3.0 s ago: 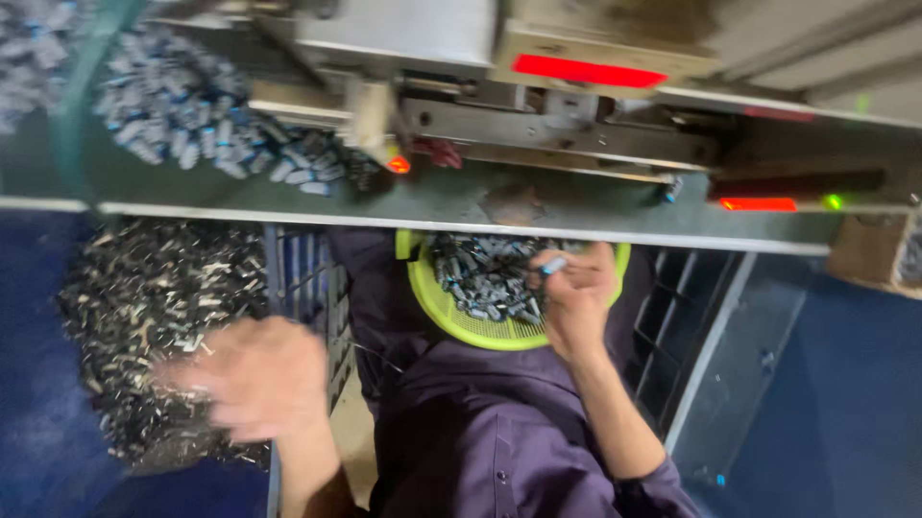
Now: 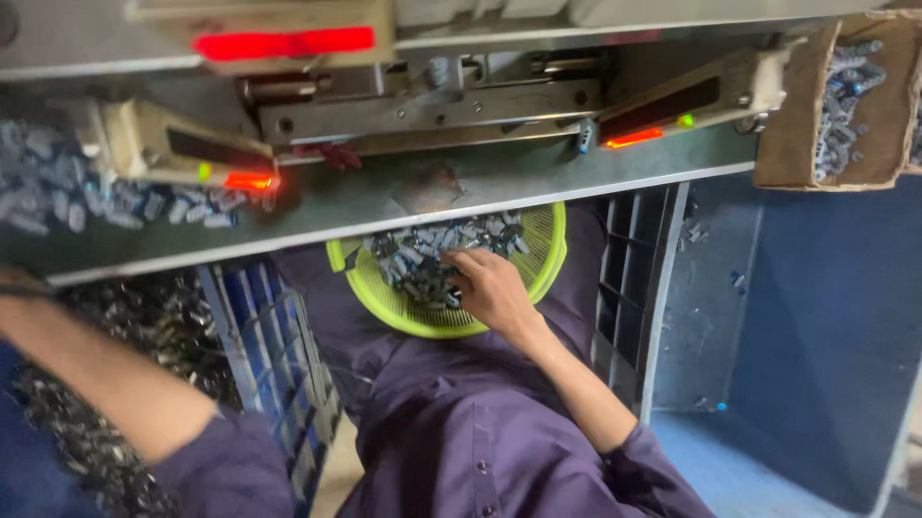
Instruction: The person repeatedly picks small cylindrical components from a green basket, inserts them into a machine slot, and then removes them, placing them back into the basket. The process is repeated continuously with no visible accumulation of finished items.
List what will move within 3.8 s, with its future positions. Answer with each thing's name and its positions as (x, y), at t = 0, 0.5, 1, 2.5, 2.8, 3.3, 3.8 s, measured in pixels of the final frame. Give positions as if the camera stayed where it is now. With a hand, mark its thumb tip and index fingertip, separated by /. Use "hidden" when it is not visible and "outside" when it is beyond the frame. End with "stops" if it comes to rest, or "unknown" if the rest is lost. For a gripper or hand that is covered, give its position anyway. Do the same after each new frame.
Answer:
grey lock cylinder with blue cap: hidden hidden hidden (502, 259) (511, 254) (494, 219) (451, 71)
right hand: (451, 271)/(446, 251) (429, 228)/(424, 198) (455, 271)/(456, 259) (502, 262)/(511, 245) (512, 250)/(525, 241) (503, 212)/(523, 202) (494, 88)/(471, 77)

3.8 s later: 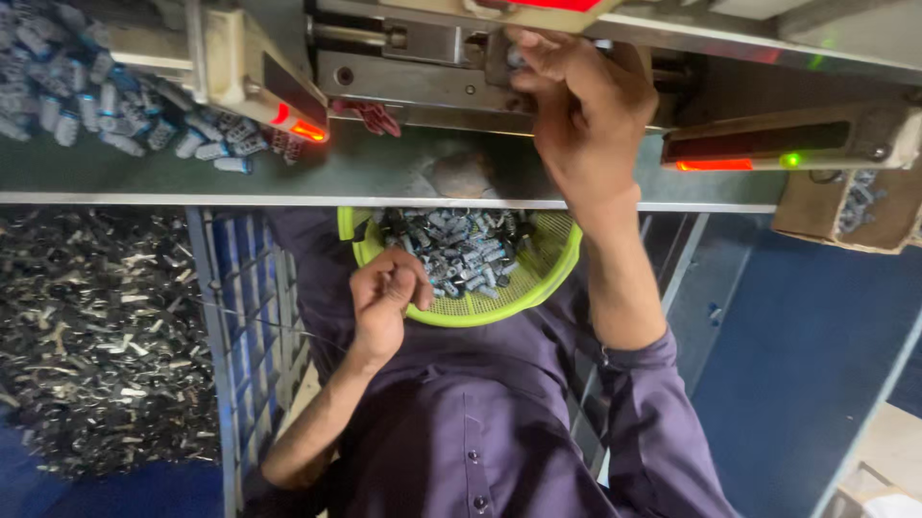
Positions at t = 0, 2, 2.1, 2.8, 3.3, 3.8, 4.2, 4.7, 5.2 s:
grey lock cylinder with blue cap: hidden hidden hidden hidden (488, 283) (497, 280) (488, 307) stops
left hand: (405, 272)/(420, 282) (439, 233)/(440, 225) (438, 236)/(437, 228) (453, 278)/(454, 259) (458, 289)/(472, 284) (459, 307)/(445, 309) (491, 311)/(491, 292) (482, 308)/(492, 293) (494, 302)/(496, 283)

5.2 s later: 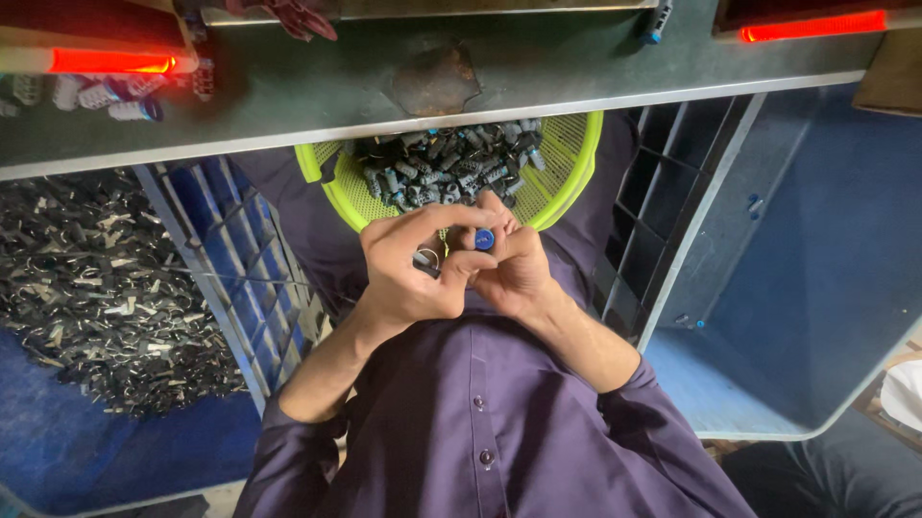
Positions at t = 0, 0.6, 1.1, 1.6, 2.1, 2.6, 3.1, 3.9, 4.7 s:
grey lock cylinder with blue cap: (484, 239) (488, 230) (483, 234) (476, 229) (479, 227) (473, 225) (553, 204) hidden hidden
black-headed keys on a ring: (426, 260) (432, 256) hidden hidden hidden (420, 255) (384, 230) (405, 246) hidden
left hand: (483, 238)/(481, 217) (476, 227)/(485, 210) (470, 225)/(480, 214) (461, 224)/(463, 217) (466, 230)/(471, 218) (463, 224)/(466, 199) (330, 191)/(394, 215) (397, 215)/(419, 239) (504, 231)/(497, 215)
right hand: (489, 232)/(493, 224) (492, 220)/(501, 220) (499, 221)/(495, 220) (471, 232)/(459, 214) (472, 235)/(463, 217) (504, 222)/(498, 211) (552, 204)/(558, 191) unknown

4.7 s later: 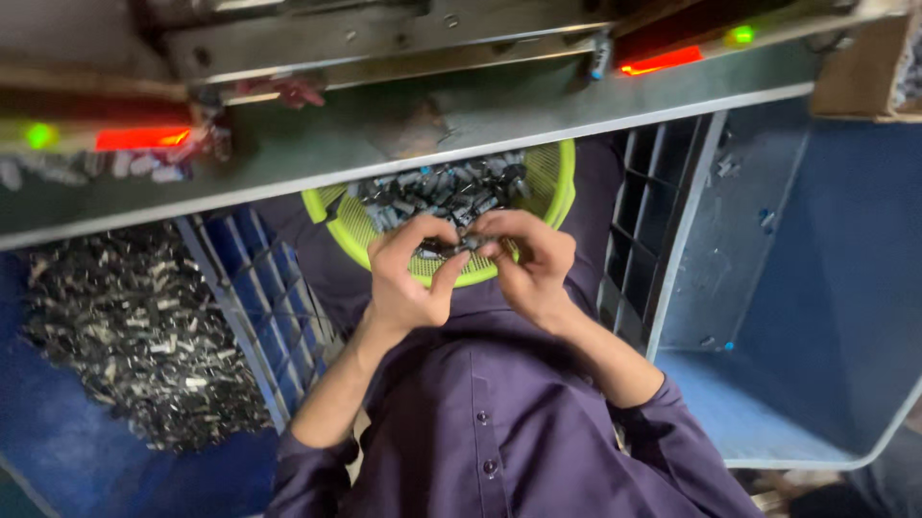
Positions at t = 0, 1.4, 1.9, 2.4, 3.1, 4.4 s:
grey lock cylinder with blue cap: hidden hidden hidden (476, 236) (469, 241) (457, 251)
black-headed keys on a ring: hidden hidden hidden (457, 232) (445, 231) (440, 264)
left hand: (458, 253)/(448, 238) (423, 197)/(428, 168) (421, 172)/(420, 145) (464, 237)/(460, 219) (456, 245)/(447, 231) (453, 266)/(435, 273)

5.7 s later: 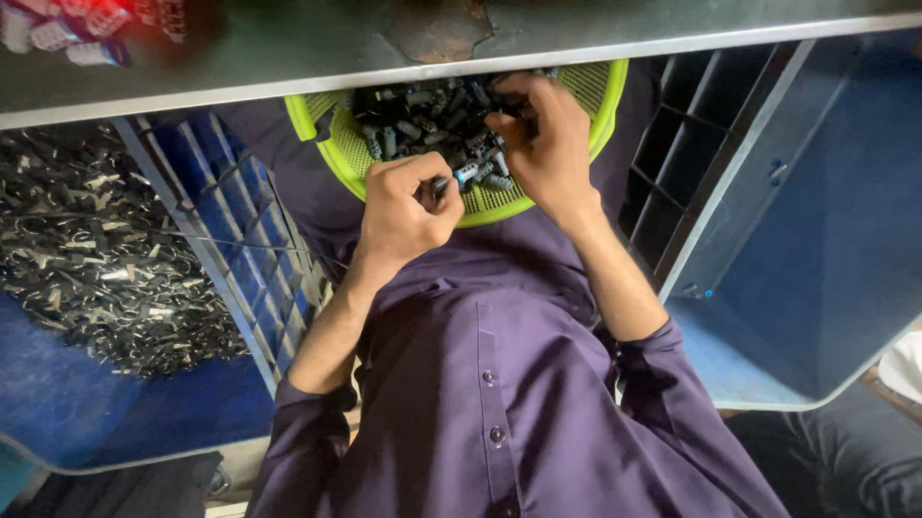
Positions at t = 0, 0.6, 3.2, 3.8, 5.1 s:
grey lock cylinder with blue cap: (465, 173) (430, 173) hidden hidden hidden
black-headed keys on a ring: hidden hidden hidden (461, 181) (342, 22)
left hand: (454, 183)/(437, 192) (416, 191)/(405, 178) (431, 151)/(438, 122) (488, 186)/(486, 171) outside/(337, 47)
right hand: (494, 117)/(508, 91) (489, 72)/(486, 43) (489, 1)/outside (514, 170)/(543, 159) outside

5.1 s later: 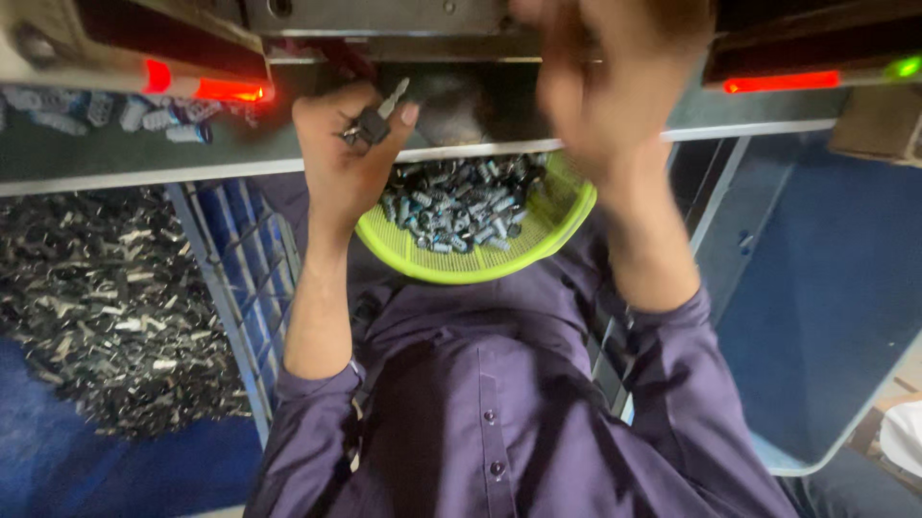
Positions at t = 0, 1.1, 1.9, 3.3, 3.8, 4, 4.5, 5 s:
grey lock cylinder with blue cap: hidden (482, 226) (602, 190) hidden hidden hidden hidden hidden
left hand: (411, 107)/(368, 139) (455, 232)/(450, 227) (474, 210)/(473, 181) (474, 237)/(477, 214) (455, 224)/(446, 211) (459, 212)/(453, 196) (524, 172)/(534, 164) (514, 241)/(510, 207)
right hand: (565, 60)/(541, 65) (470, 227)/(493, 208) (592, 200)/(610, 174) (533, 258)/(543, 227) unknown

